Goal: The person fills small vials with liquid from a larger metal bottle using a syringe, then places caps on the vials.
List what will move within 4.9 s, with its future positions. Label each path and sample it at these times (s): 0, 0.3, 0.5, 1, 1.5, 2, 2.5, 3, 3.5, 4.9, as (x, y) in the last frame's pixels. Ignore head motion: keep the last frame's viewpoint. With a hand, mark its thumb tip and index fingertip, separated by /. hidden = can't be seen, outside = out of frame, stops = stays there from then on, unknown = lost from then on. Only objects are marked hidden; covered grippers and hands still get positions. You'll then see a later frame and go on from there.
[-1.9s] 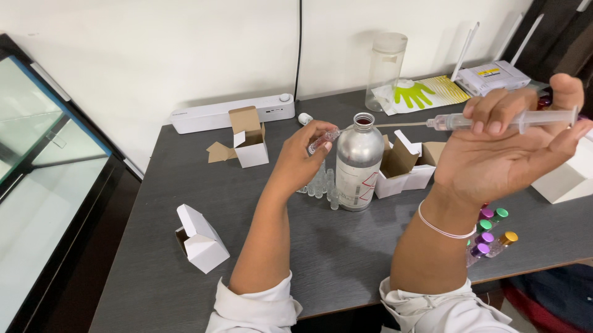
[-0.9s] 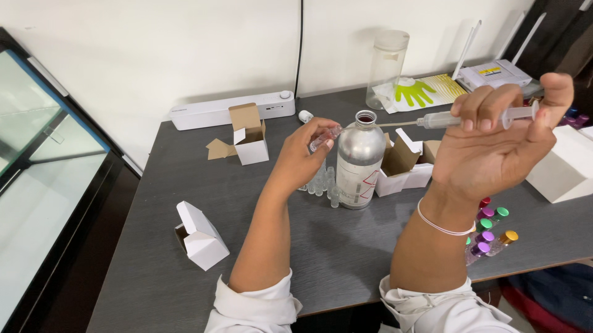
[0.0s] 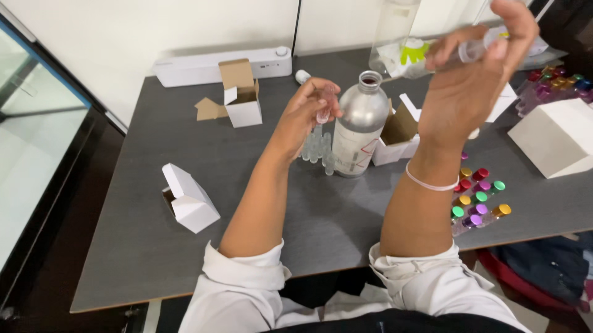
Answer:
clear plastic syringe: (454, 56) (402, 50) (402, 47) (369, 64) (372, 69) stops
small glass vial with pinkish liquid: (324, 109) (327, 133) (317, 150) (313, 167) (316, 173) (316, 174) (311, 169) (310, 168) (303, 166) (307, 163)
left hand: (325, 99)/(337, 95) (332, 123)/(341, 121) (319, 142)/(329, 141) (313, 159)/(324, 160) (317, 170)/(328, 168) (316, 168)/(329, 169) (309, 154)/(322, 163) (307, 164)/(317, 164) (298, 160)/(311, 160) (305, 158)/(316, 157)
right hand: (493, 44)/(493, 14) (434, 23)/(408, 24) (433, 23)/(404, 24) (369, 46)/(363, 54) (368, 64)/(371, 61) (420, 81)/(441, 65) (394, 110)/(408, 119) (386, 137)/(391, 140) (389, 134)/(384, 138) (422, 69)/(413, 67)

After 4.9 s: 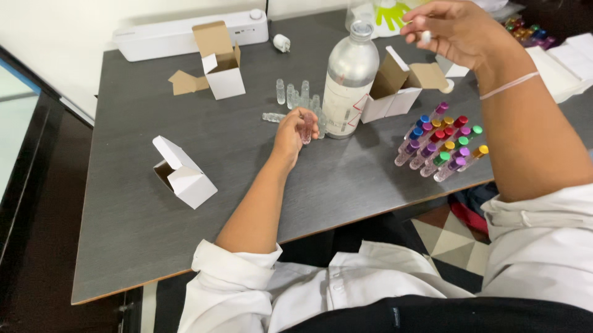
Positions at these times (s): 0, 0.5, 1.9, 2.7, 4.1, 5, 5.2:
small glass vial with pinkish liquid: (306, 130) (300, 127) (310, 110) (309, 116) (303, 123) (297, 122) (296, 125)
white rollerball insert: (425, 38) hidden (323, 90) (312, 99) (301, 108) hidden hidden
left hand: (303, 125)/(314, 122) (299, 115)/(308, 112) (298, 108)/(311, 98) (298, 108)/(313, 103) (298, 97)/(307, 133) (292, 95)/(297, 133) (290, 98)/(294, 131)
right hand: (415, 22)/(405, 22) (348, 77)/(336, 150) (325, 95)/(320, 76) (310, 95)/(304, 89) (300, 120)/(300, 114) (309, 101)/(295, 87) (311, 99)/(298, 86)

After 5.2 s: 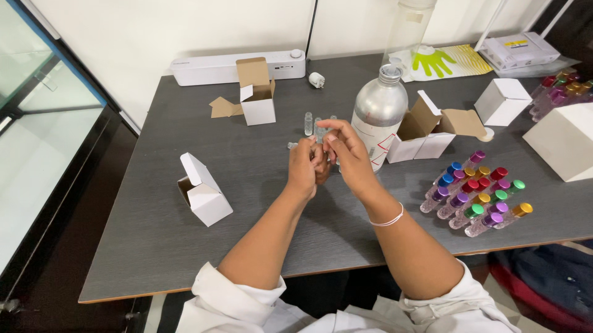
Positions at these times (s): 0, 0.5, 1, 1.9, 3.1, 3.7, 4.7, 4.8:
small glass vial with pinkish liquid: (315, 159) (320, 158) (322, 157) (318, 162) (329, 157) (308, 131) (334, 137) (335, 136)
white rollerball insert: hidden hidden hidden (313, 145) (327, 137) (302, 114) (347, 128) (346, 127)
blue metallic cap: hidden hidden hidden hidden (461, 76) (351, 116) (364, 120) (359, 123)
left hand: (312, 133)/(313, 165) (321, 139)/(317, 170) (321, 139)/(325, 167) (323, 156)/(321, 139) (328, 156)/(324, 121) (314, 138)/(297, 109) (326, 138)/(330, 135) (325, 139)/(330, 136)
right hand: (332, 136)/(321, 122) (345, 224)/(324, 211) (460, 129)/(448, 136) (427, 135)/(431, 128) (471, 75)/(459, 63) (356, 121)/(354, 102) (367, 123)/(375, 115) (359, 126)/(371, 119)

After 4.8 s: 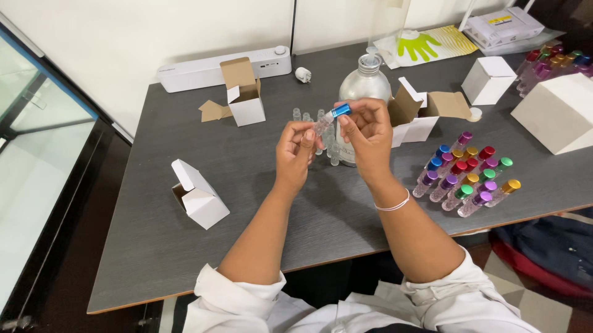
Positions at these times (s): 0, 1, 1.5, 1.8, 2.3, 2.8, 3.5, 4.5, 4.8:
small glass vial with pinkish liquid: (320, 126) (296, 119) (297, 124) (311, 131) (324, 136) (323, 145) (376, 149) (406, 159) (408, 159)
blue metallic cap: (341, 111) (308, 105) (309, 110) (328, 124) (346, 127) (340, 137) (396, 147) (415, 147) (420, 145)
left hand: (310, 129)/(315, 126) (291, 124)/(295, 120) (286, 122)/(295, 121) (299, 124)/(307, 134) (316, 136)/(319, 134) (329, 144)/(330, 141) (342, 236)/(347, 219) (381, 315)/(388, 323) (375, 311)/(386, 284)
right hand: (341, 113)/(353, 106) (347, 121)/(346, 98) (342, 120)/(341, 100) (320, 129)/(321, 114) (332, 120)/(344, 137) (336, 120)/(346, 142) (372, 146)/(390, 152) (408, 160)/(412, 151) (420, 162)/(421, 138)

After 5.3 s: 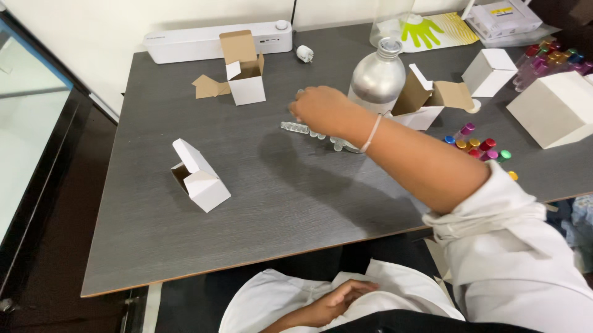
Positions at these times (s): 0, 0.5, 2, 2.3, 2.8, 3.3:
clear plastic syringe: (390, 43) (390, 43) (390, 43) (391, 40) (392, 29) (388, 29)
empty clear glass vial: (295, 128) hidden (421, 117) (408, 120) stops
left hand: (346, 302)/(371, 288) (305, 296)/(316, 269) (436, 9)/outside (431, 32)/(422, 22) (426, 5)/(425, 7) (408, 5)/outside
right hand: (307, 116)/(302, 118) (299, 125)/(291, 123) (414, 113)/(415, 89) (403, 120)/(404, 100) (397, 122)/(396, 101) (394, 116)/(393, 96)

